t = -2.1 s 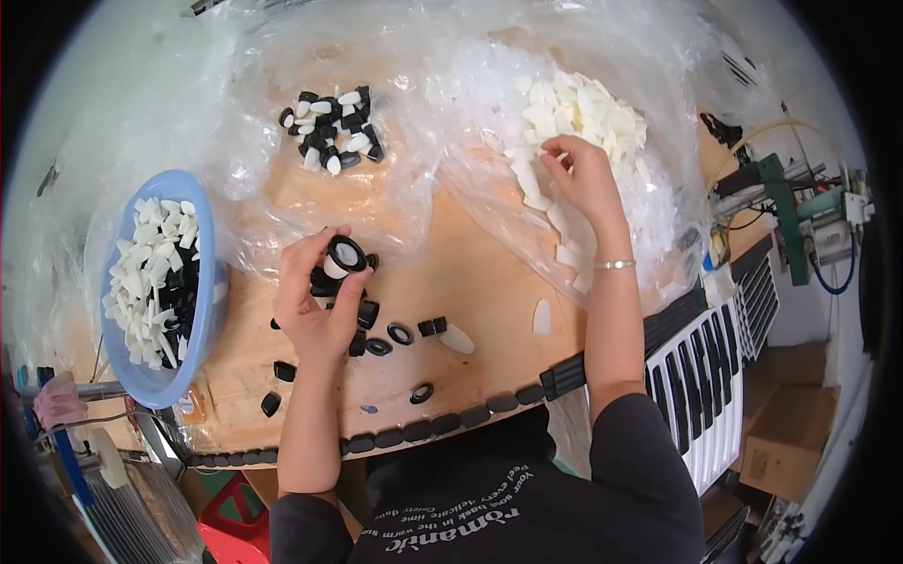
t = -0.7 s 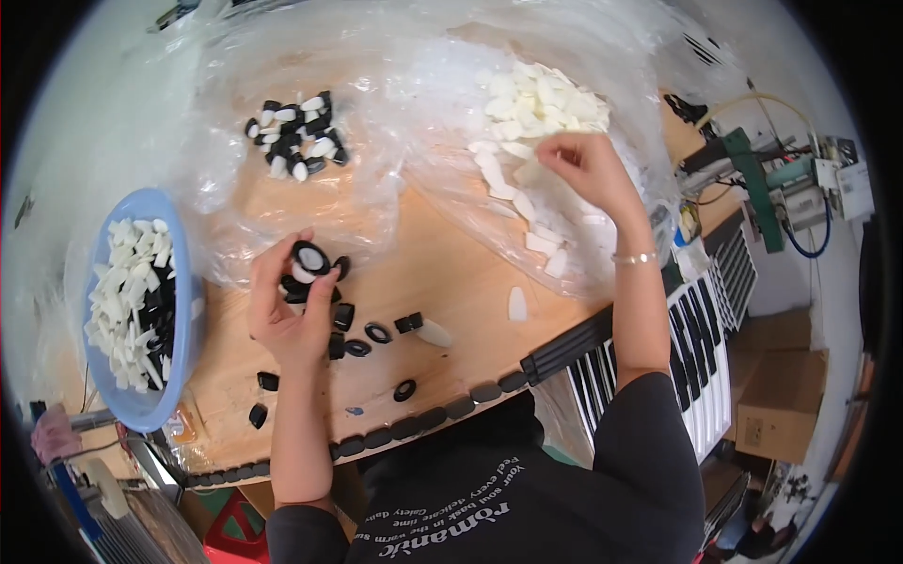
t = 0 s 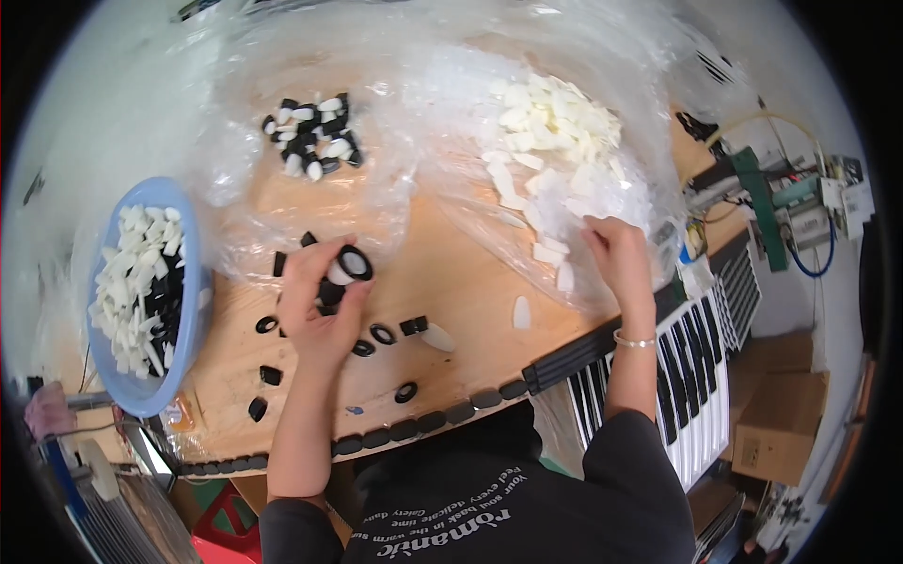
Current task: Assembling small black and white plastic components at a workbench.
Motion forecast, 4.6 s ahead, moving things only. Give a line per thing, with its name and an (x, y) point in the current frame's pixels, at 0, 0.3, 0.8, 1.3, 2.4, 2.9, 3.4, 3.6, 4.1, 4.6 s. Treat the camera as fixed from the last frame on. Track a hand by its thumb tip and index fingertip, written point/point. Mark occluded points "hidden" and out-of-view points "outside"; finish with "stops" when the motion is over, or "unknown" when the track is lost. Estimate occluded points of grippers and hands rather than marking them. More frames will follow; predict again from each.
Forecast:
black oval ring with white plastic stem: (351, 264) (361, 269) (370, 271) (362, 274) (365, 279) (363, 282) (365, 265) (371, 262) (370, 267) (364, 278)
translucent plastic insert: (583, 224) (399, 260) (372, 271) (366, 273) (366, 279) (371, 268) (376, 258) (379, 261) (375, 267) (368, 279)
left hand: (357, 280)/(340, 244) (363, 280)/(349, 246) (368, 283)/(357, 250) (369, 282)/(351, 250) (377, 288)/(354, 253) (375, 287)/(356, 256) (369, 278)/(349, 242) (351, 276)/(343, 248) (351, 276)/(353, 262) (354, 281)/(352, 267)
right hand: (582, 235)/(579, 223) (428, 260)/(424, 246) (389, 275)/(388, 262) (376, 285)/(388, 267) (374, 283)/(358, 267) (366, 287)/(350, 271) (374, 282)/(369, 246) (379, 272)/(372, 241) (370, 284)/(365, 243) (375, 290)/(374, 264)

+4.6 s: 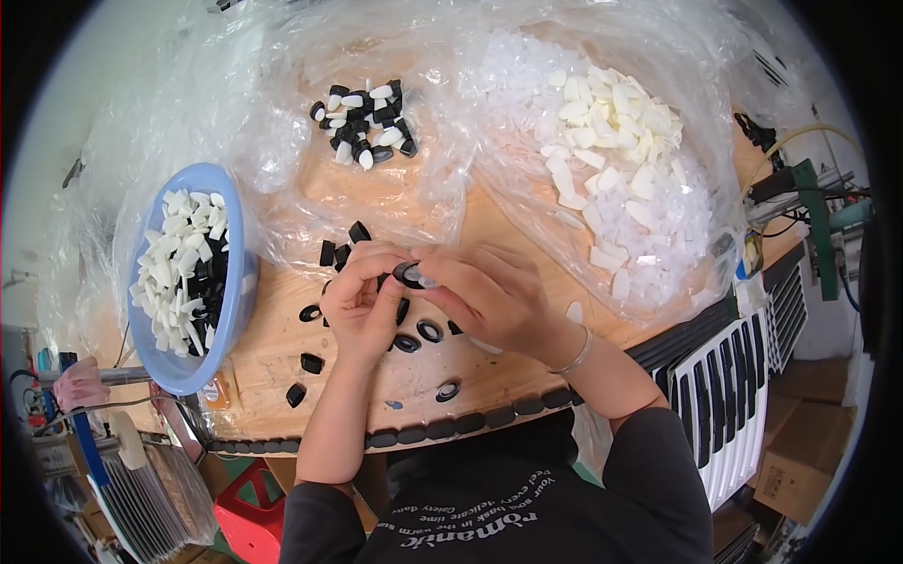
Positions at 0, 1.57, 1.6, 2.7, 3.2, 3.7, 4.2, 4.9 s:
left hand: (403, 276)/(402, 263) (429, 285)/(430, 262) (428, 285)/(430, 262) (410, 278)/(409, 262) (405, 277)/(402, 253) (406, 274)/(394, 244) (408, 281)/(410, 264) (414, 283)/(406, 247)
right hand: (425, 289)/(424, 264) (447, 275)/(441, 266) (447, 275)/(441, 265) (423, 285)/(419, 257) stops

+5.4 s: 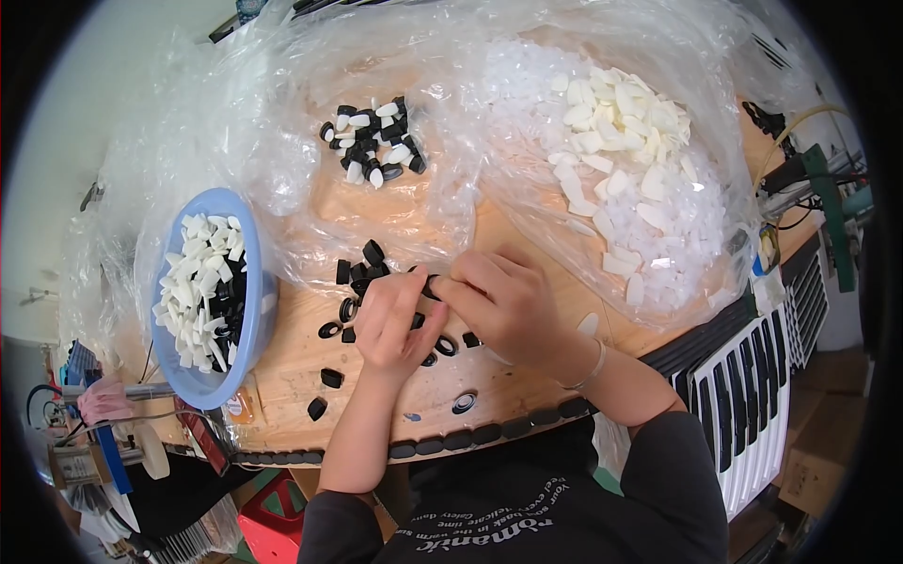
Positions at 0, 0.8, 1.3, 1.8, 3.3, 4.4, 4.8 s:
left hand: (437, 296)/(421, 265) (434, 294)/(415, 263) (429, 293)/(419, 264) (438, 292)/(424, 263) (436, 291)/(409, 264) (426, 301)/(396, 269) (428, 305)/(399, 272)
right hand: (455, 301)/(443, 287) (442, 280)/(445, 268) (442, 282)/(439, 257) (458, 278)/(453, 270) (437, 284)/(450, 280) (436, 307)/(429, 304) (433, 307)/(431, 298)

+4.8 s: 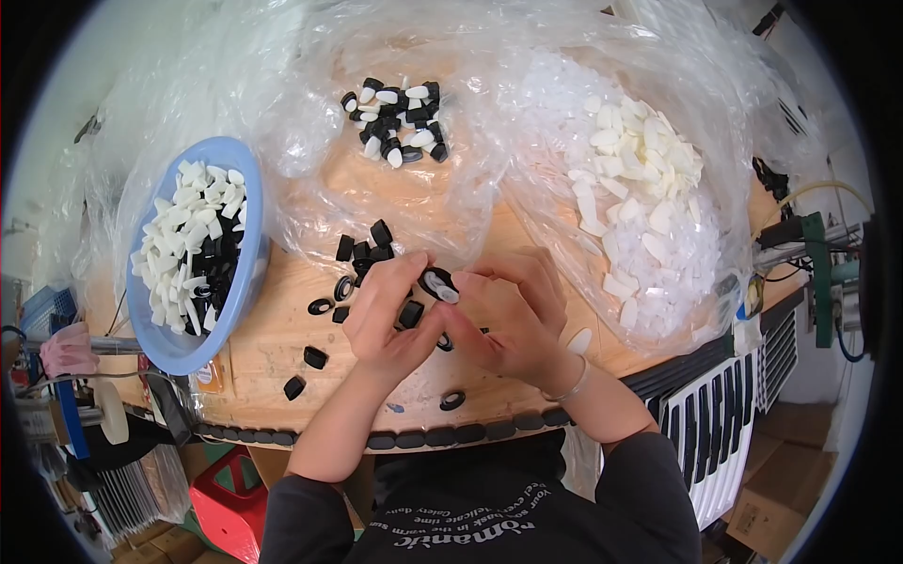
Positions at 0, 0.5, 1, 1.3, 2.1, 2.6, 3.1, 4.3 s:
left hand: (438, 296)/(421, 257) (446, 299)/(426, 264) (448, 296)/(432, 261) (448, 299)/(430, 257) (424, 287)/(428, 266) (434, 290)/(427, 255) (439, 293)/(439, 264) (444, 298)/(439, 267)
right hand: (451, 299)/(456, 290) (449, 319)/(454, 305) (447, 313)/(459, 280) (449, 305)/(467, 283) (458, 304)/(468, 294) (463, 301)/(466, 296) (465, 293)/(464, 276) (465, 294)/(469, 289)

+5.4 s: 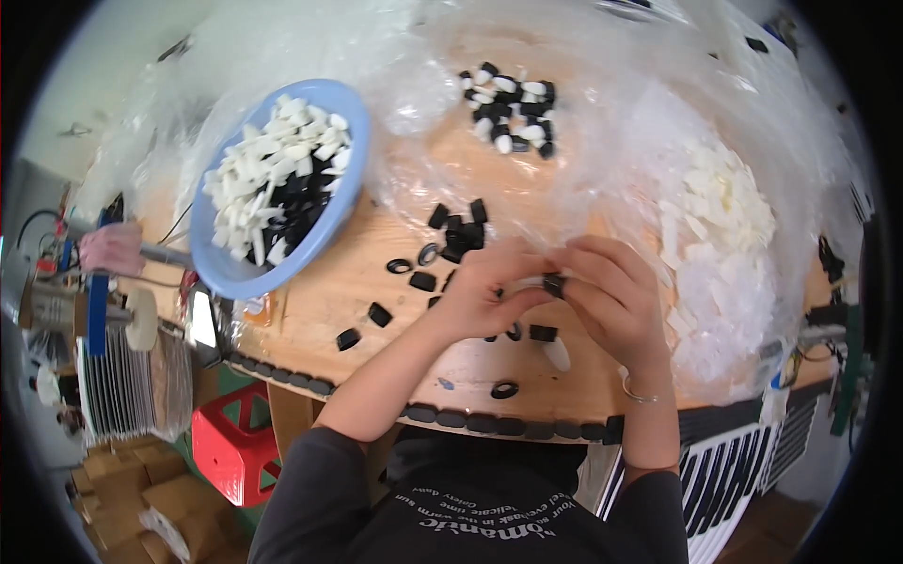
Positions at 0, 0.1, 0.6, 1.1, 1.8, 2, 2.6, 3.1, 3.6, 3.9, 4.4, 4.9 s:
black oval ring with white plastic stem: (550, 285) (553, 282) (539, 268) (541, 275) (541, 262) (550, 263) (541, 267) (538, 263) (520, 249) (511, 250) (525, 259) (527, 254)
translucent plastic insert: hidden hidden hidden hidden hidden (553, 263) (543, 263) (538, 260) (520, 249) (512, 249) (525, 258) (527, 252)
left hand: (537, 295)/(556, 266) (539, 294)/(558, 263) (534, 286)/(544, 256) (534, 289)/(548, 262) (529, 273)/(529, 260) (535, 282)/(545, 238) (534, 277)/(538, 241) (527, 272)/(533, 237) (516, 263)/(519, 227) (514, 261)/(510, 221) (521, 272)/(520, 231) (521, 267)/(520, 228)
right hand: (568, 290)/(577, 285) (569, 286)/(576, 285) (563, 269)/(561, 262) (561, 277)/(560, 265) (559, 264)/(562, 263) (564, 268)/(570, 263) (571, 275)/(570, 266) (545, 290)/(553, 274) (569, 268)/(572, 254) (567, 286)/(563, 272) (567, 273)/(568, 266) (589, 272)/(590, 266)

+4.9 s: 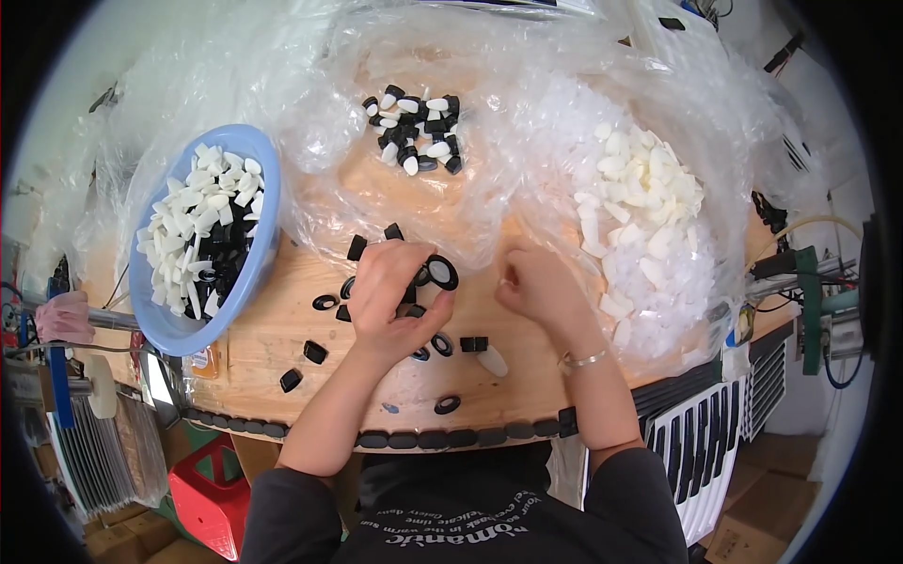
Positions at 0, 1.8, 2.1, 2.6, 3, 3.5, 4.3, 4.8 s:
black oval ring with white plastic stem: (440, 272) (459, 287) (462, 293) (454, 277) (431, 263) (381, 230) (417, 253) (446, 272)
translucent plastic insert: (440, 271) (459, 285) (452, 279) (440, 270) (431, 263) hidden hidden (445, 271)
left hand: (438, 285)/(428, 249) (453, 295)/(456, 265) (457, 299)/(461, 269) (445, 287)/(448, 256) (424, 274)/(423, 242) (385, 240)/(368, 209) (362, 225)/(349, 209) (443, 282)/(440, 252)
right hand: (513, 276)/(513, 271) (461, 294)/(454, 263) (458, 297)/(453, 280) (462, 273)/(456, 263) (554, 186)/(553, 181) (549, 196)/(549, 197) (384, 216)/(388, 213) (455, 269)/(457, 270)

